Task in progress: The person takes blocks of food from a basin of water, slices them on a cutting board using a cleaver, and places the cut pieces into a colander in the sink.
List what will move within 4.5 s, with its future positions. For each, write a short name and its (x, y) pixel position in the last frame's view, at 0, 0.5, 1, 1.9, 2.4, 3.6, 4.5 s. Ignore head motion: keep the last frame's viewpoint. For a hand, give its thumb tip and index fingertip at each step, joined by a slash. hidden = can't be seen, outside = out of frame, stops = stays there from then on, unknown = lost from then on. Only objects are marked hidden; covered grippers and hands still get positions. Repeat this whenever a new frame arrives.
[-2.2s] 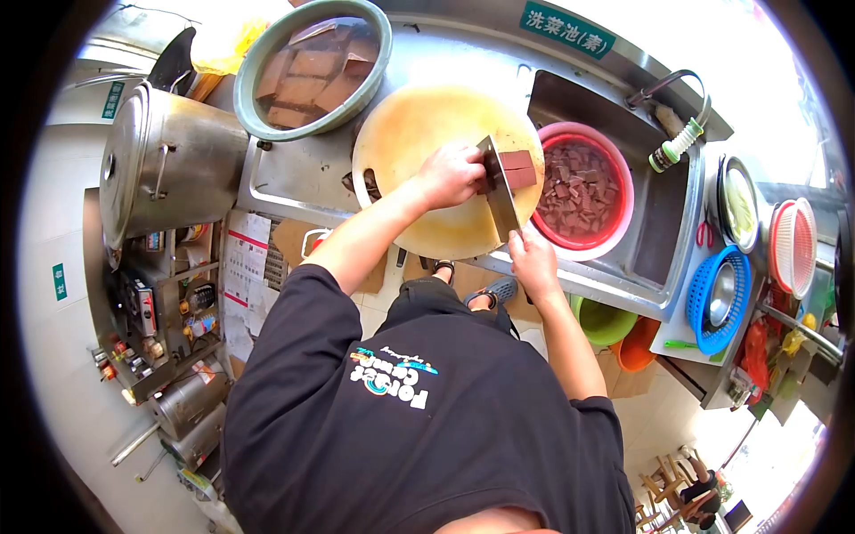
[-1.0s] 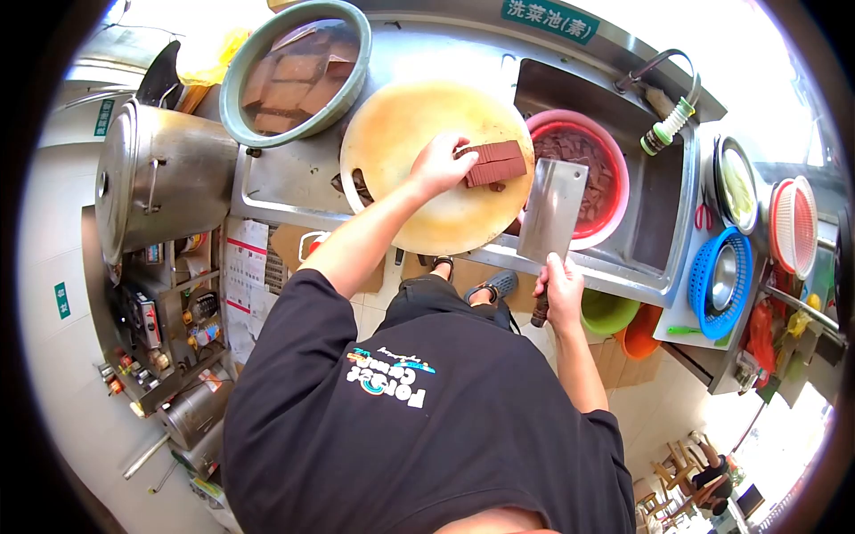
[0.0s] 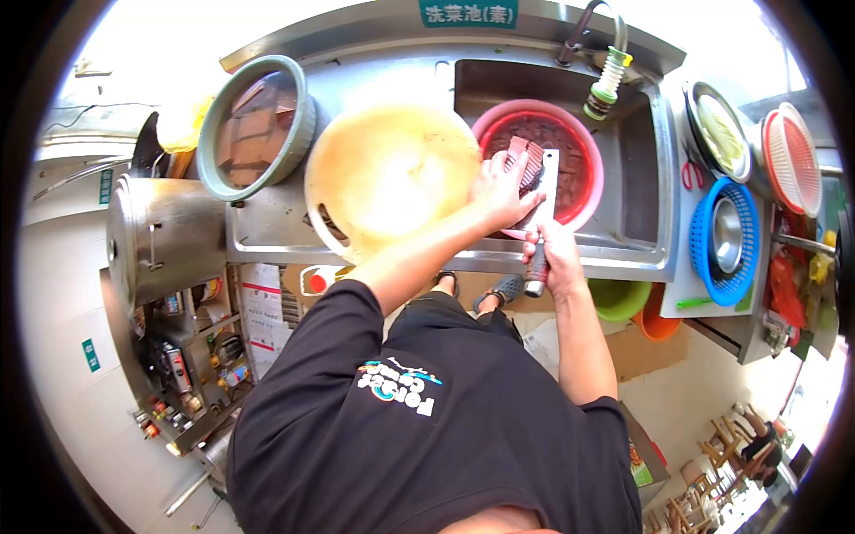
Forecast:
steel cleaver with dark handle: (545, 203) (586, 178) (547, 171) (532, 169) (534, 171) (538, 170) (543, 171)
left hand: (536, 194)/(518, 151) (522, 149)/(525, 153) (278, 101)/(270, 106) (280, 102)/(271, 109) (284, 110)/(280, 105) (292, 122)/(282, 113) (277, 120)/(273, 114)
right hand: (537, 220)/(533, 228) (573, 229)/(576, 218) (552, 208)/(549, 216) (535, 207)/(530, 215) (537, 209)/(533, 221) stops

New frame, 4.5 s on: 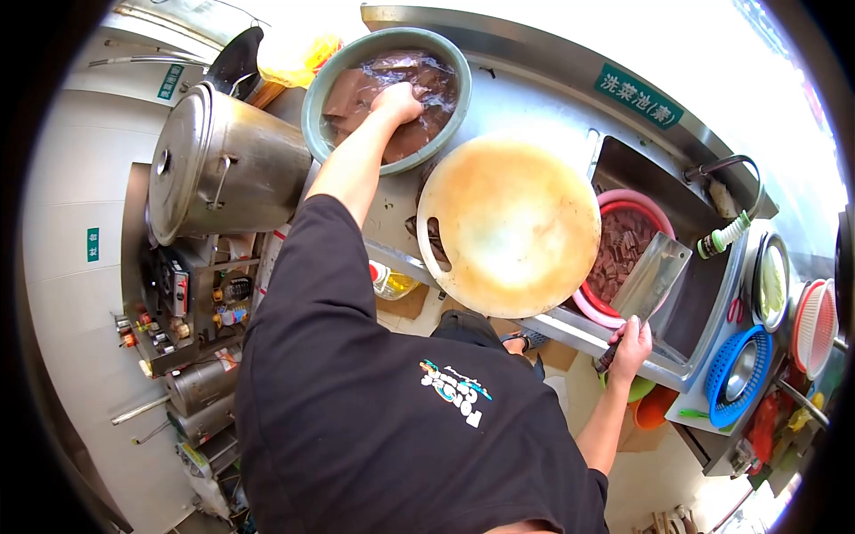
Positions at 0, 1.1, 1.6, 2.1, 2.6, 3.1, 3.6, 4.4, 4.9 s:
steel cleaver with dark handle: (649, 284) (608, 261) (587, 264) (584, 272) (567, 276) (599, 266) (605, 263) (603, 263) (581, 259)
reddish-brown blood tofu block: hidden (505, 187) (568, 242) (568, 242) (560, 243) (559, 242) (565, 243) (576, 239) (573, 245)
left hand: (418, 106)/(412, 96) (508, 177)/(504, 165) (568, 239)/(558, 224) (568, 240)/(559, 226) (566, 239)/(559, 227) (558, 227)/(550, 223) (544, 224)/(542, 222) (564, 223)/(557, 221) (545, 221)/(543, 221)
right hand: (635, 317)/(628, 324) (601, 298)/(596, 298) (583, 303)/(577, 299) (582, 318)/(577, 306) (565, 322)/(563, 313) (599, 303)/(591, 299) (605, 297)/(598, 294) (597, 302)/(591, 292) (579, 298)/(577, 285)

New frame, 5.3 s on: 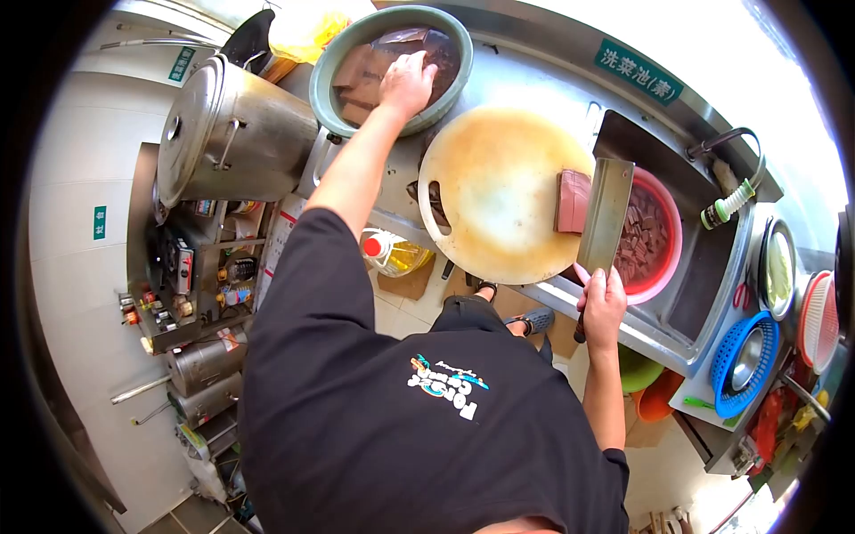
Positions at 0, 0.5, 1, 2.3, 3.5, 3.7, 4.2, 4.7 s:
steel cleaver with dark handle: (604, 226) (624, 242) (635, 262) (591, 238) (590, 238) (591, 236) (587, 235) (582, 234)
left hand: (438, 69)/(426, 55) (438, 67)/(433, 61) (571, 178)/(544, 164) (548, 221)/(571, 189) (554, 215)/(569, 211) (555, 214)/(570, 211) (556, 213)/(567, 210) (553, 213)/(562, 209)
right hand: (597, 271)/(589, 270) (613, 284)/(605, 291) (624, 302)/(615, 302) (587, 279)/(587, 276) (586, 279)/(584, 274) (587, 276)/(584, 274) (581, 276)/(577, 274) (577, 275)/(573, 273)

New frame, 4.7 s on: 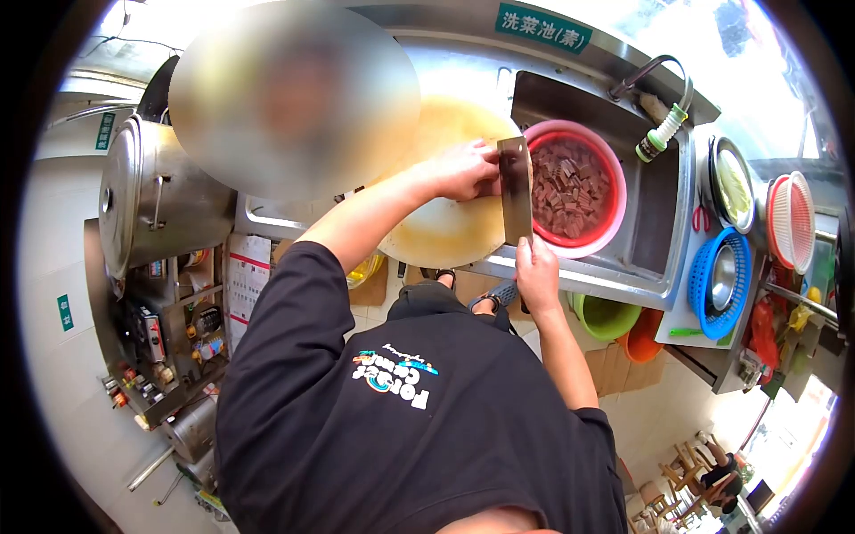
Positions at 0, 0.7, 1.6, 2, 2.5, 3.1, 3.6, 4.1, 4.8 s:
steel cleaver with dark handle: (516, 199) (508, 195) (491, 201) (494, 194) (484, 196) (479, 197) (540, 225) (498, 208) (605, 215)
reddish-brown blood tofu block: (490, 184) (487, 181) (489, 180) (489, 177) (490, 178) (489, 178) (484, 178) (495, 169) (584, 179)
left hand: (482, 186)/(490, 180) (474, 186)/(480, 180) (467, 186)/(468, 182) (464, 188)/(465, 183) (459, 191)/(459, 186) (458, 191)/(454, 186) (463, 176)/(458, 166) (490, 195)/(486, 148) (590, 186)/(582, 184)
right hand: (521, 240)/(517, 240) (511, 239)/(508, 238) (503, 240)/(499, 240) (498, 240)/(495, 243) (491, 241)/(488, 239) (487, 243)/(485, 244) (536, 258)/(532, 272) (496, 234)/(491, 242) (599, 237)/(593, 249)

